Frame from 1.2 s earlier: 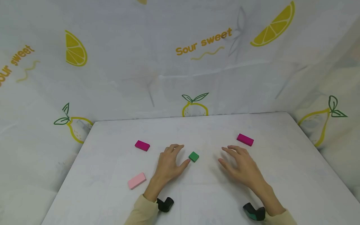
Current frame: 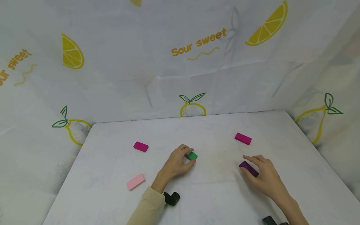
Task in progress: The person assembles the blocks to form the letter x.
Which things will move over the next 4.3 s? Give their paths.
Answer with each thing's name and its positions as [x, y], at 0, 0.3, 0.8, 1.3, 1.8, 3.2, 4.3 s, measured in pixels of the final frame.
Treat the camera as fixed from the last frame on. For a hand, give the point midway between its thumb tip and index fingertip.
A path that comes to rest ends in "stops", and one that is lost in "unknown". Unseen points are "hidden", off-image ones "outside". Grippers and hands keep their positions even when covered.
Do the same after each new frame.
purple rectangular block: [249, 169] [249, 169] [249, 169] [248, 168] [246, 167] [219, 165] [205, 165]
right hand: [247, 165] [251, 167] [251, 169] [251, 170] [248, 169] [220, 166] [206, 166]

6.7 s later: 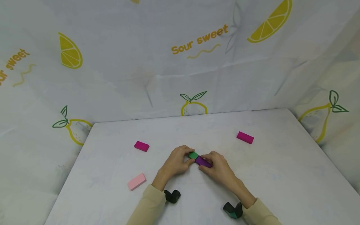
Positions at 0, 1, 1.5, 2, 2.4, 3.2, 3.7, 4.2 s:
left hand: [199, 157] [199, 157] [199, 156] [199, 157] [199, 155] [182, 157] [164, 162] [155, 168]

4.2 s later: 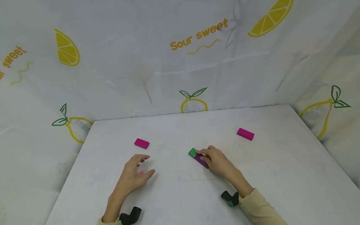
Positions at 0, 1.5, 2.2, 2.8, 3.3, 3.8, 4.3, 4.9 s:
light pink rectangular block: [141, 173] [141, 173] [137, 178] [138, 177] [145, 173] [153, 169] [162, 166] [171, 165]
left hand: [155, 165] [144, 178] [144, 179] [146, 178] [153, 174] [160, 170] [169, 167] [178, 164]

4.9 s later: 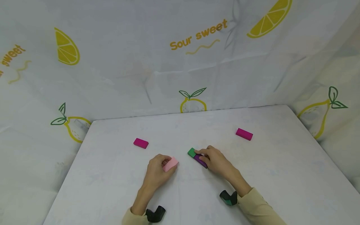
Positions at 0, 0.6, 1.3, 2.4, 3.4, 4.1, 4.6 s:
light pink rectangular block: [170, 164] [178, 163] [183, 161] [186, 159] [186, 159] [186, 159] [190, 159]
left hand: [177, 164] [185, 162] [190, 161] [193, 159] [194, 159] [194, 159] [196, 157]

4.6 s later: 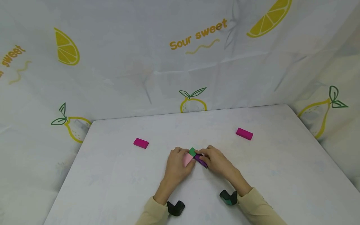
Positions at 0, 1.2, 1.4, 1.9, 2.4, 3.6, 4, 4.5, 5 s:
right hand: [203, 156] [203, 156] [203, 156] [202, 156] [202, 155] [235, 133] [240, 132] [247, 128] [249, 128]

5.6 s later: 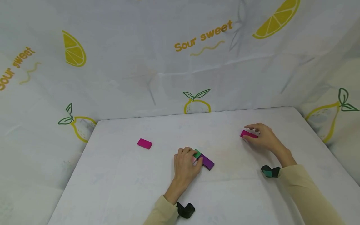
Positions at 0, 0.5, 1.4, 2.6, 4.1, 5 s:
magenta rectangular block: [249, 134] [249, 135] [247, 136] [234, 137] [211, 142] [203, 146]
right hand: [249, 134] [250, 136] [249, 137] [237, 139] [215, 144] [207, 147]

